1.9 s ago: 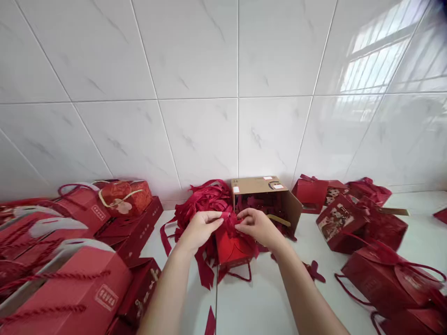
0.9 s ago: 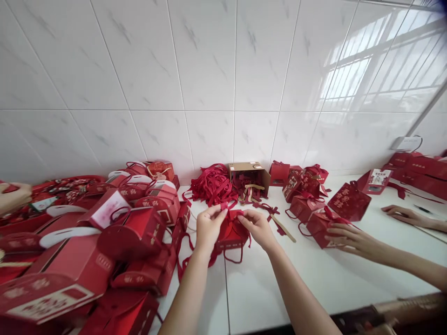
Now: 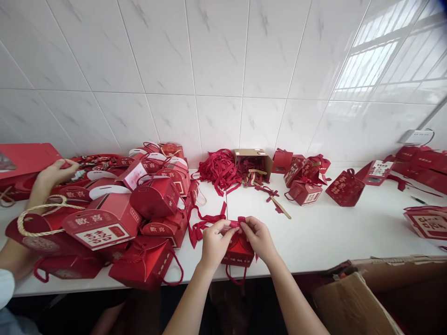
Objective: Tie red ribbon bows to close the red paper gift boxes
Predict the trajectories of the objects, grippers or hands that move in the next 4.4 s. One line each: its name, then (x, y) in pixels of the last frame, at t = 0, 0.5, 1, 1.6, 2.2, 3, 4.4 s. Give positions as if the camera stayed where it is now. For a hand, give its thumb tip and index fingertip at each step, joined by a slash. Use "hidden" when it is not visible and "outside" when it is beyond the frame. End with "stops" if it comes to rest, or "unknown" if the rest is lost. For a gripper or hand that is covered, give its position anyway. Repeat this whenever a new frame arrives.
red satin ribbon: (235, 224) (236, 225) (235, 225) (234, 225) (235, 230) (236, 233) (234, 230)
right hand: (241, 222)/(240, 230) (242, 227)/(236, 228) (241, 228)/(233, 229) (242, 231)/(231, 229) (240, 229)/(235, 235) (240, 234)/(234, 236) (243, 236)/(232, 231)

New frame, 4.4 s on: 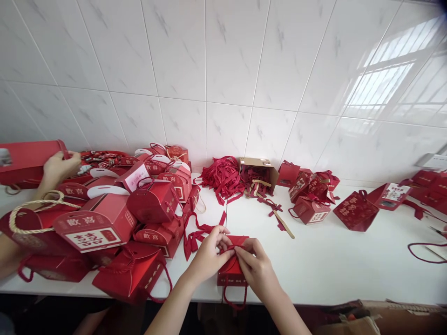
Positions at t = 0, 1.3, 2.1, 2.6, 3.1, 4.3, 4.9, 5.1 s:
red satin ribbon: (232, 247) (232, 245) (232, 242) (233, 242) (234, 243) (232, 243) (236, 240) (239, 241)
left hand: (232, 250)/(230, 236) (231, 249)/(234, 241) (232, 239)/(233, 238) (230, 237)/(232, 234) (229, 245)/(236, 233) (229, 242)/(226, 230) (232, 242)/(235, 236) (234, 243)/(240, 241)
right hand: (242, 255)/(230, 248) (242, 252)/(233, 248) (240, 248)/(233, 246) (240, 247)/(234, 245) (241, 246)/(234, 243) (243, 248)/(234, 244) (244, 244)/(238, 243) (246, 241)/(242, 242)

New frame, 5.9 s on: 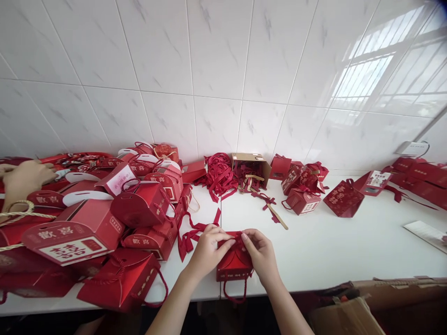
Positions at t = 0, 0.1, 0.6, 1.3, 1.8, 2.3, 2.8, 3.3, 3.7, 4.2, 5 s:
left hand: (233, 241)/(237, 243) (234, 241)/(239, 239) (232, 241)/(235, 240) (226, 232)/(227, 229) (226, 236)/(229, 234) (233, 240)/(230, 236) (232, 243)/(231, 244) (230, 241)/(231, 234) (230, 241)/(233, 232) (230, 236)/(232, 234) (231, 244)/(233, 237)
right hand: (242, 235)/(240, 237) (242, 235)/(239, 237) (241, 239)/(240, 235) (243, 238)/(239, 243) (244, 240)/(241, 245) (237, 245)/(231, 241) (241, 236)/(239, 250) (242, 247)/(232, 251) (241, 246)/(232, 249) (244, 246)/(232, 244) (240, 248)/(229, 243)

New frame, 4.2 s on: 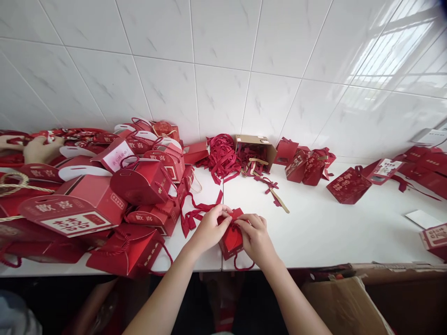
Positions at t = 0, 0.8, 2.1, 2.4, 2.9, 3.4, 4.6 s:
left hand: (231, 216)/(233, 214) (232, 223)/(234, 217) (230, 225)/(237, 216) (231, 224)/(238, 223) (230, 225)/(235, 226) (227, 222)/(234, 212) (227, 224)/(234, 221)
right hand: (245, 226)/(233, 224) (241, 228)/(231, 223) (248, 224)/(239, 223) (245, 223)/(239, 223) (242, 226)/(238, 223) (242, 225)/(238, 223) (246, 228)/(244, 228)

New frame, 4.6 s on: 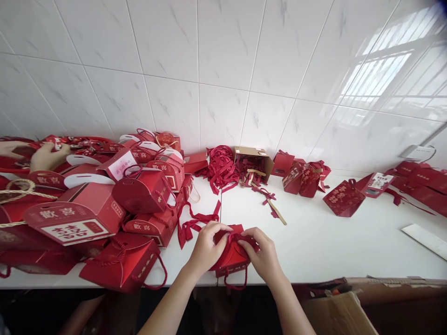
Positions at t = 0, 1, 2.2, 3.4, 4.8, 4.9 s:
right hand: (244, 240)/(242, 239) (246, 239)/(242, 242) (236, 240)/(228, 234) (240, 238)/(238, 241) (243, 245)/(241, 250) (244, 245)/(242, 251)

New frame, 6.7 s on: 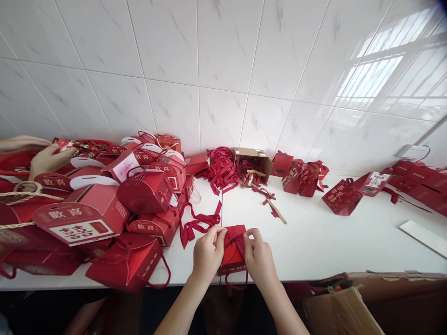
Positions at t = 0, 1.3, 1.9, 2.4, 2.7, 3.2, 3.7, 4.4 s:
red paper gift box with cord handle: (233, 252) (233, 250) (234, 248) (232, 248) (234, 249) (308, 195) (326, 202) (326, 202)
red satin ribbon: (234, 238) (233, 237) (233, 237) (233, 238) (235, 239) (312, 189) hidden hidden
red paper gift box with cord handle: (126, 262) (126, 262) (126, 262) (126, 262) (126, 262) (126, 262) (126, 262) (133, 284)
left hand: (225, 231)/(225, 235) (221, 232)/(223, 235) (217, 232)/(219, 236) (215, 232)/(216, 237) (217, 235)/(216, 243) (201, 246)/(198, 243) unknown
right hand: (245, 235)/(245, 240) (251, 236)/(249, 242) (256, 238)/(254, 244) (257, 239)/(254, 244) (246, 260)/(250, 233) (297, 208)/(327, 209) (253, 252)/(254, 238) (206, 247)/(194, 231)

